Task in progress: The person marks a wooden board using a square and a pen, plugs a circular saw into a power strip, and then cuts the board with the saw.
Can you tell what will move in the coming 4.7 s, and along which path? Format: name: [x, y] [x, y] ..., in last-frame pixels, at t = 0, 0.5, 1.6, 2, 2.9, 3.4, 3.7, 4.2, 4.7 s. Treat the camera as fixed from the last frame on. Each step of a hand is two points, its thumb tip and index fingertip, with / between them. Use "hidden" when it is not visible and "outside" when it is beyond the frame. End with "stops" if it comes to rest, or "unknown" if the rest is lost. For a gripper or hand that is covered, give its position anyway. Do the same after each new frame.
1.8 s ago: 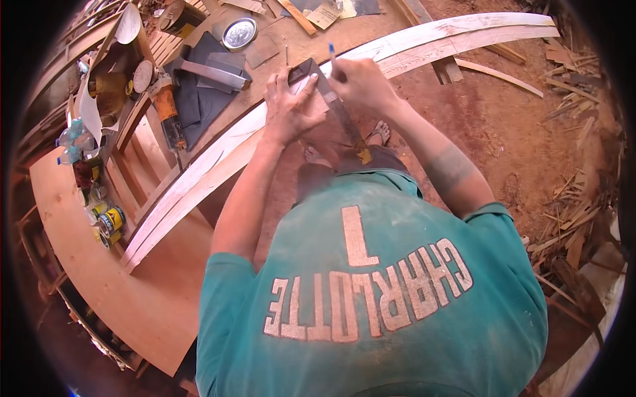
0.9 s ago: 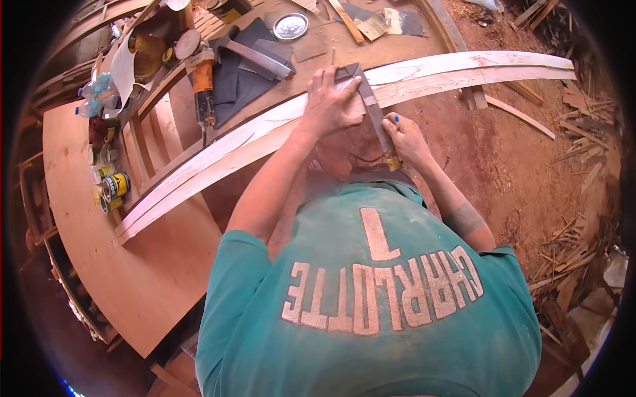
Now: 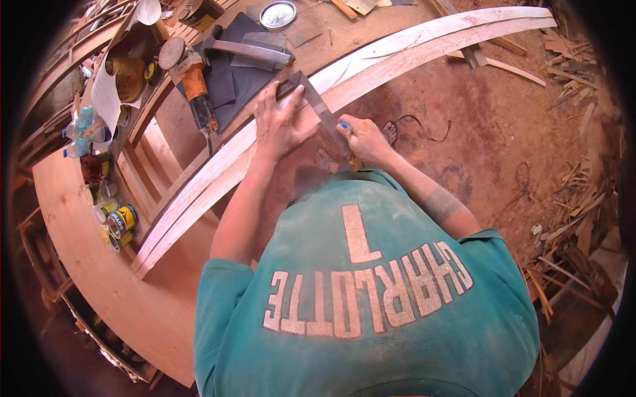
metal try square: [322, 109] [322, 113] [322, 112] [322, 113] [324, 114] [323, 113] [322, 113] [327, 114] [264, 154]
blue-capped pen: [346, 127] [344, 129] [343, 128] [352, 123] [328, 85] [309, 63] [347, 106] [361, 123] [293, 163]
left hand: [314, 126]/[303, 87] [312, 126]/[304, 89] [313, 123]/[303, 89] [312, 122]/[306, 90] [314, 123]/[307, 91] [314, 124]/[307, 91] [314, 125]/[306, 91] [316, 121]/[301, 86] [259, 165]/[244, 135]
right hand: [340, 126]/[343, 128] [338, 130]/[342, 131] [339, 127]/[341, 128] [344, 121]/[347, 124] [316, 84]/[320, 79] [306, 76]/[313, 74] [329, 106]/[339, 105] [340, 138]/[347, 145] [285, 180]/[289, 185]

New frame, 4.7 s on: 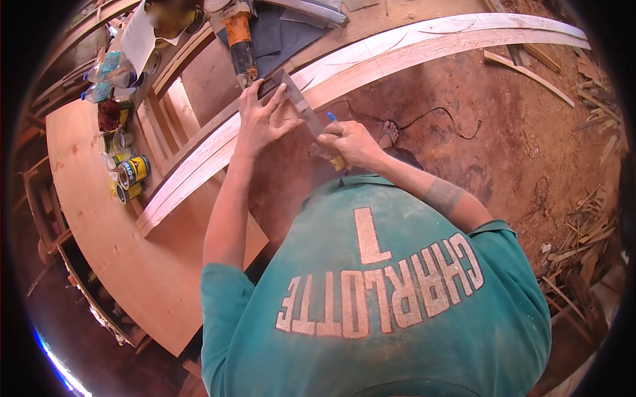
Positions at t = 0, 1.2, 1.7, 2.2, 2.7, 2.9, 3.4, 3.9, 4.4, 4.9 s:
blue-capped pen: [335, 122] [343, 120] [343, 119] [339, 120] [338, 120] [338, 121] [367, 102] [350, 100] [346, 122] [357, 101]
left hand: [296, 121]/[287, 86] [302, 115]/[299, 81] stops
right hand: [323, 139]/[327, 145] [329, 130]/[331, 139] [329, 130]/[330, 138] [327, 129]/[332, 139] [327, 128]/[332, 137] [328, 129]/[333, 136] [346, 104]/[351, 90] [331, 92]/[332, 88] [339, 118]/[333, 107] [350, 87]/[344, 85]

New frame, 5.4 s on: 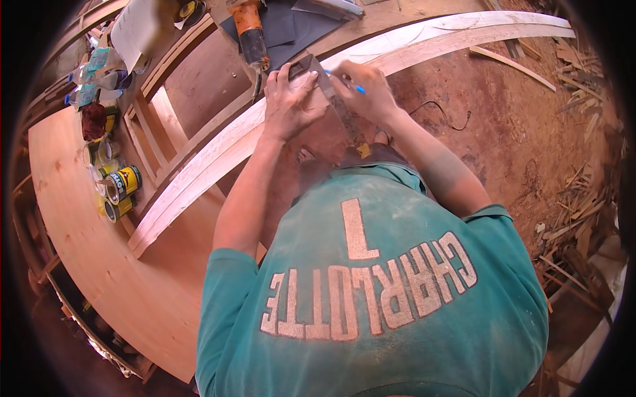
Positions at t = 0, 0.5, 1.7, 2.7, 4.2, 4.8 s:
metal try square: [333, 97] [334, 96] [270, 128] [277, 130] stops
blue-capped pen: [347, 82] [321, 41] [304, 131] stops
left hand: [320, 110]/[318, 76] [320, 110]/[318, 75] [259, 143]/[244, 111] [268, 140]/[263, 110] stops
right hand: [335, 79]/[338, 75] [312, 46]/[319, 46] [289, 144]/[291, 142] [294, 147]/[295, 148] stops

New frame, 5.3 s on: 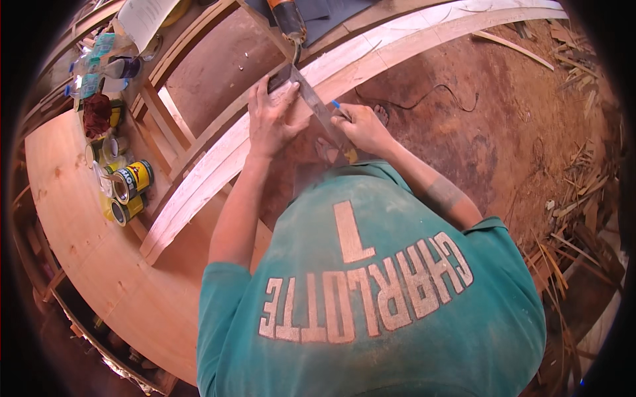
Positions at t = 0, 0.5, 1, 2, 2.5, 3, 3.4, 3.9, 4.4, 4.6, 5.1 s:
metal try square: [316, 102] [317, 103] [317, 103] [319, 105] [321, 106] [319, 104] [309, 108] [266, 142] stops
blue-capped pen: [342, 110] [346, 109] [361, 103] [333, 77] [349, 116] [359, 76] [333, 114] [288, 145] stops
right hand: [335, 120]/[336, 122] [335, 116]/[337, 111] [340, 112]/[336, 107] [321, 79]/[318, 72] [335, 112]/[335, 108] [347, 84]/[348, 84] [322, 129]/[323, 131] [281, 160]/[282, 162] stops

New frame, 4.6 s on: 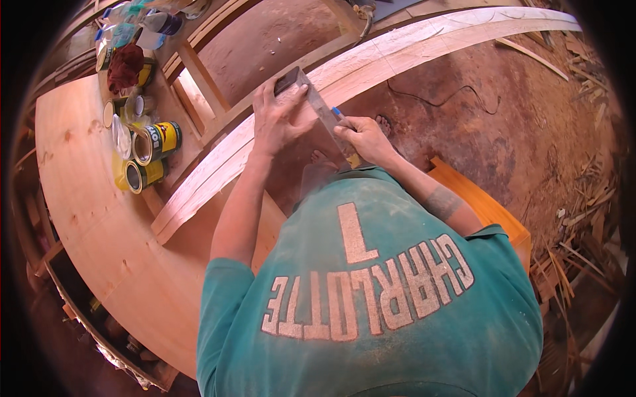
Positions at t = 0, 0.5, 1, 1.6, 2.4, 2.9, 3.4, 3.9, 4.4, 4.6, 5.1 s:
metal try square: [322, 108] [324, 107] [325, 109] [325, 108] [326, 109] [324, 104] [270, 141] [271, 143] [275, 141] stops
blue-capped pen: [342, 117] [345, 116] [385, 102] [332, 82] [346, 59] [348, 105] [287, 139] [286, 144] [291, 145] [292, 145] [280, 121]
left hand: [310, 119]/[306, 88] [312, 120]/[309, 89] [311, 119]/[310, 91] [311, 120]/[311, 90] [311, 123]/[311, 90] [313, 118]/[306, 85] [260, 151]/[250, 123] [261, 154]/[253, 124] [263, 154]/[256, 124] stops
right hand: [338, 129]/[338, 133] [341, 129]/[339, 133] [361, 105]/[359, 110] [320, 83]/[319, 78] [329, 71]/[333, 69] [339, 124]/[340, 127] [283, 157]/[284, 157] [284, 161]/[286, 160] [287, 160]/[289, 158] [290, 160]/[293, 158] [267, 122]/[270, 116]

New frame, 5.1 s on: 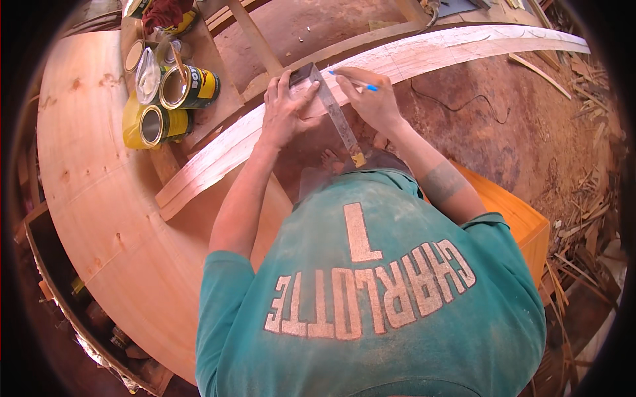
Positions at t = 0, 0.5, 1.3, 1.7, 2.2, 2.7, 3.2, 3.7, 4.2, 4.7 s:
metal try square: [333, 106] [334, 107] [335, 106] [280, 126] [277, 136] stops
blue-capped pen: [354, 80] [363, 121] [357, 110] [301, 123] [297, 135] [298, 140] [300, 141] [300, 140] [322, 131] [281, 112]
left hand: [316, 118]/[319, 85] [317, 119]/[321, 86] [321, 119]/[320, 83] [267, 135]/[260, 103] [268, 147]/[258, 114] [269, 148]/[260, 114] [270, 147]/[264, 116] stops
right hand: [343, 78]/[341, 74] [346, 113]/[349, 112] [354, 124]/[357, 127] [296, 145]/[296, 137] [291, 152]/[295, 152] [292, 156]/[294, 153] [293, 155]/[296, 152] [294, 155]/[296, 152] [307, 127]/[306, 129] [269, 113]/[268, 103]

